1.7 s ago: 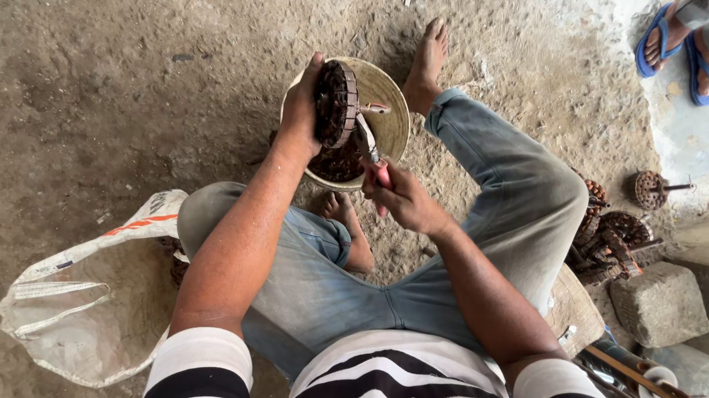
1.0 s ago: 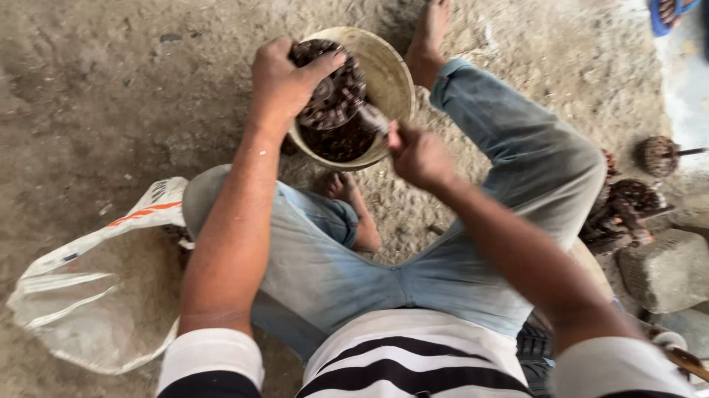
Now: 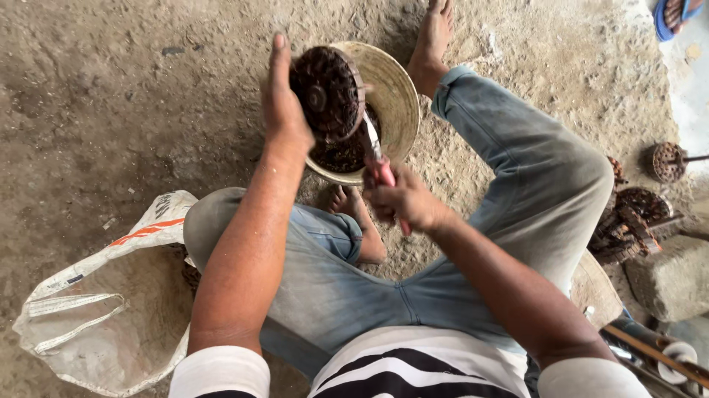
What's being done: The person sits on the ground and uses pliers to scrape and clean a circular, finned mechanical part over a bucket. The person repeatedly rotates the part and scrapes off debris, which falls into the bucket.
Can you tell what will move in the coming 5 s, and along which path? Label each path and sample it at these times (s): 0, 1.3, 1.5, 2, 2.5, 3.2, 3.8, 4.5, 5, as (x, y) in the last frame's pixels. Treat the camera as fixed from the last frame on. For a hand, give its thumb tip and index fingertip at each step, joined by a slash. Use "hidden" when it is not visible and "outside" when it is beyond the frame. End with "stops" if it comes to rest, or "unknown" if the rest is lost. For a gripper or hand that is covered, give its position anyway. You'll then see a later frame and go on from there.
red-handled pliers: (379, 166) (368, 167) (359, 181) (374, 166) (367, 170) (369, 169) (370, 169) (381, 151) (370, 151)
left hand: (277, 48)/(283, 51) (259, 60)/(273, 60) (262, 52)/(288, 65) (289, 56)/(297, 86) (292, 55)/(299, 91) (330, 55)/(314, 76) (316, 55)/(302, 71) (292, 52)/(284, 70) (317, 65)/(294, 77)
right hand: (367, 194)/(374, 186) (366, 203)/(347, 178) (368, 219)/(338, 183) (374, 204)/(348, 177) (369, 199)/(330, 173) (351, 189)/(357, 186) (361, 193)/(361, 188) (373, 178)/(366, 163) (384, 179)/(363, 186)

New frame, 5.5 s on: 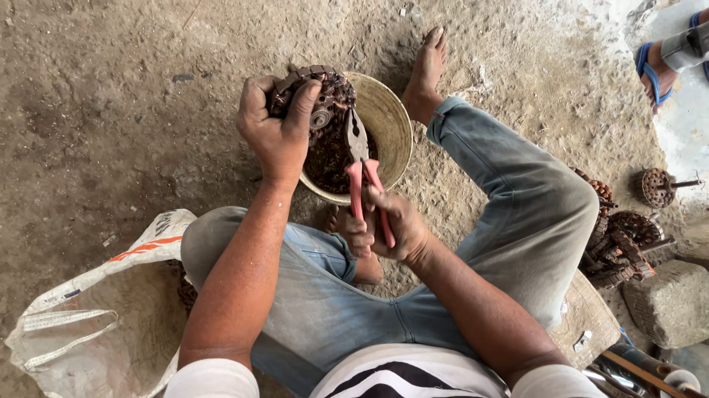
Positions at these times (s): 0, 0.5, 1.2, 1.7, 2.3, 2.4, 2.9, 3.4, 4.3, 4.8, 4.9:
round finned motor stator with shaft: (317, 105) (307, 109) (304, 102) (308, 101) (320, 109) (310, 95) (298, 113) (298, 109) (317, 131) (306, 135) (297, 123)
red-handled pliers: (361, 166) (357, 166) (345, 175) (350, 160) (352, 176) (352, 160) (359, 167) (366, 188) (367, 137) (351, 166) (364, 158)
left hand: (313, 86)/(287, 91) (283, 71)/(280, 100) (300, 77)/(280, 85) (306, 84)/(283, 88) (287, 60)/(289, 85) (296, 64)/(297, 93) (276, 72)/(277, 94) (272, 68)/(273, 88) (284, 96)/(303, 101) (270, 92)/(311, 106) (259, 102)/(296, 114)
right hand: (379, 188)/(365, 203) (357, 192)/(369, 191) (355, 209)/(334, 195) (371, 176)/(347, 193) (349, 195)/(348, 168) (354, 195)/(352, 166) (350, 190)/(347, 180) (362, 214)/(357, 201) (350, 175)/(350, 161) (352, 198)/(359, 168) (362, 200)/(363, 172)

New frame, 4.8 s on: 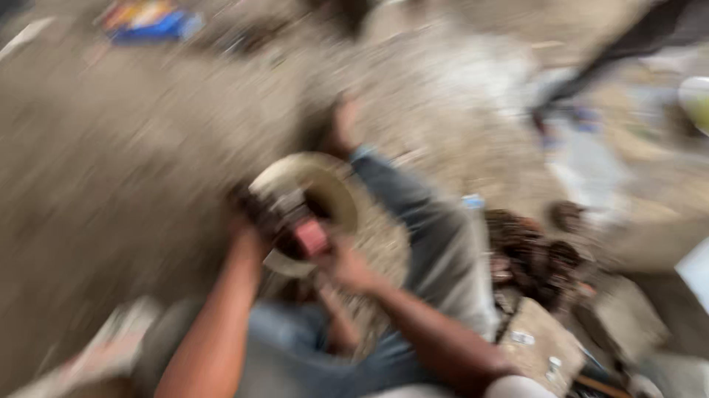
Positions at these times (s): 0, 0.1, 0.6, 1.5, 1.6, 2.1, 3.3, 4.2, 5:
round finned motor stator with shaft: (260, 210) (251, 202) (254, 203) (246, 190) (251, 206) (269, 212) (236, 218) (222, 202) (255, 193)
red-handled pliers: (306, 230) (316, 221) (307, 235) (315, 245) (314, 257) (327, 255) (312, 238) (288, 284) (315, 236)
left hand: (223, 180)/(262, 185) (214, 189)/(249, 194) (219, 177)/(242, 186) (202, 170)/(228, 183) (208, 176)/(234, 180) (237, 182)/(245, 196) (218, 185)/(225, 205) (189, 196)/(213, 186) (206, 182)/(246, 169)
right hand: (312, 259)/(314, 231) (321, 259)/(318, 233) (314, 271)/(308, 252) (319, 285)/(310, 266) (319, 286)/(314, 267) (333, 280)/(323, 266) (320, 266)/(320, 247) (312, 332)/(286, 316) (326, 267)/(313, 242)

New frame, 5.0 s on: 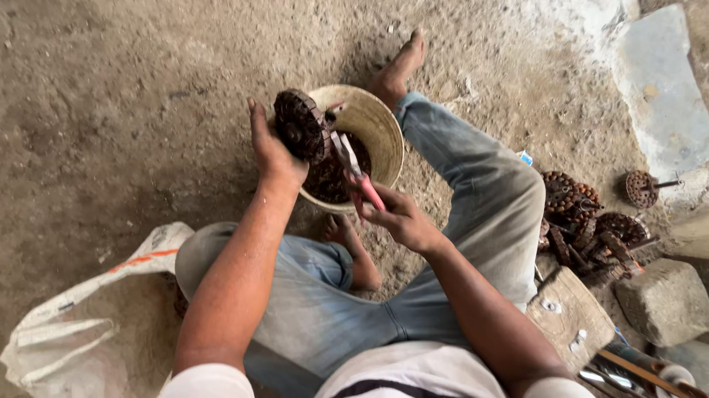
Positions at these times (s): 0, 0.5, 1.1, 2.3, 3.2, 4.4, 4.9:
round finned motor stator with shaft: (301, 125) (310, 131) (314, 155) (306, 125) (300, 127) (299, 136) (303, 133)
red-handled pliers: (358, 179) (360, 181) (377, 166) (331, 179) (356, 193) (352, 185) (340, 186)
left hand: (254, 105)/(295, 97) (286, 106)/(298, 109) (316, 116)/(290, 134) (274, 97)/(278, 131) (275, 95)/(272, 119) (272, 101)/(278, 127) (282, 103)/(273, 126)
right hand: (365, 213)/(355, 185) (361, 207)/(351, 192) (385, 181)/(380, 164) (355, 227)/(319, 204) (361, 224)/(343, 203) (351, 206)/(360, 205) (351, 209)/(334, 208)

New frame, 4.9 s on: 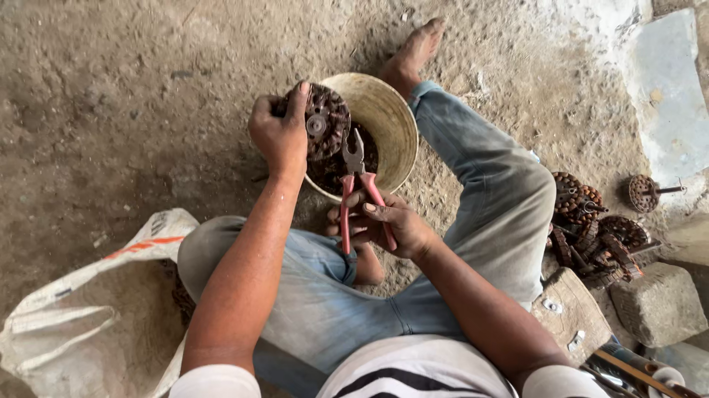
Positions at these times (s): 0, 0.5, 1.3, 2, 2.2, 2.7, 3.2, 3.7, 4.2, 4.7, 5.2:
round finned motor stator with shaft: (319, 122) (313, 125) (289, 126) (309, 122) (309, 121) (325, 131) (326, 131) (328, 125) (331, 138) (323, 127) (337, 145)
red-handled pliers: (357, 179) (350, 174) (386, 181) (375, 182) (365, 182) (370, 183) (367, 184) (373, 179) (378, 189) (393, 203) (384, 189)
cream plastic bucket: (356, 137) (356, 137) (373, 141) (380, 141) (373, 150) stops
left hand: (299, 89)/(287, 113) (324, 85)/(317, 102) (276, 86)/(273, 108) (275, 92)/(280, 114) (280, 91)/(283, 113) (309, 100)/(298, 125) (314, 104)/(298, 123) (327, 106)/(301, 119) (309, 101)/(303, 125) (293, 94)/(297, 118) (311, 109)/(315, 127)
right hand: (368, 204)/(349, 201) (351, 206)/(346, 207) (378, 209)/(381, 208) (374, 213)/(376, 203) (365, 212)/(358, 201) (378, 226)/(363, 195) (382, 228)/(365, 216) (395, 195)/(383, 213) (371, 214)/(369, 194) (391, 231)/(385, 222) (377, 217)/(373, 210)

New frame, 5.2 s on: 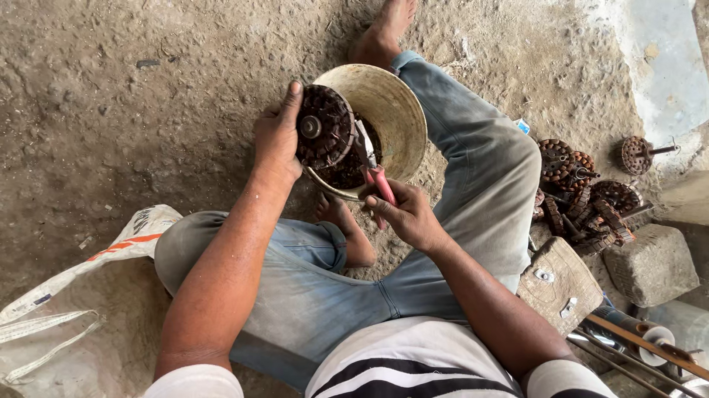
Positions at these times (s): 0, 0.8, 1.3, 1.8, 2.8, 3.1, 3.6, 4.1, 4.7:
round finned motor stator with shaft: (322, 126) (314, 135) (326, 139) (296, 119) (323, 146) (324, 154) (323, 166) (325, 177) (326, 135)
red-handled pliers: (373, 170) (371, 177) (380, 176) (367, 185) (379, 181) (383, 185) (379, 203) (375, 217) (378, 185)
left hand: (292, 88)/(298, 107) (291, 86)/(330, 95) (317, 94)/(328, 110) (262, 79)/(293, 98) (315, 97)/(333, 104) (333, 113)/(315, 140) (343, 119)/(346, 124) (337, 127)/(352, 143) (318, 102)/(336, 104)
right hand: (368, 200)/(364, 192) (372, 208)/(369, 196) (380, 204)/(383, 197) (371, 209)/(371, 217) (386, 211)/(378, 199) (391, 212)/(383, 198) (388, 225)/(383, 201) (386, 242)/(387, 221) (383, 207)/(392, 192)

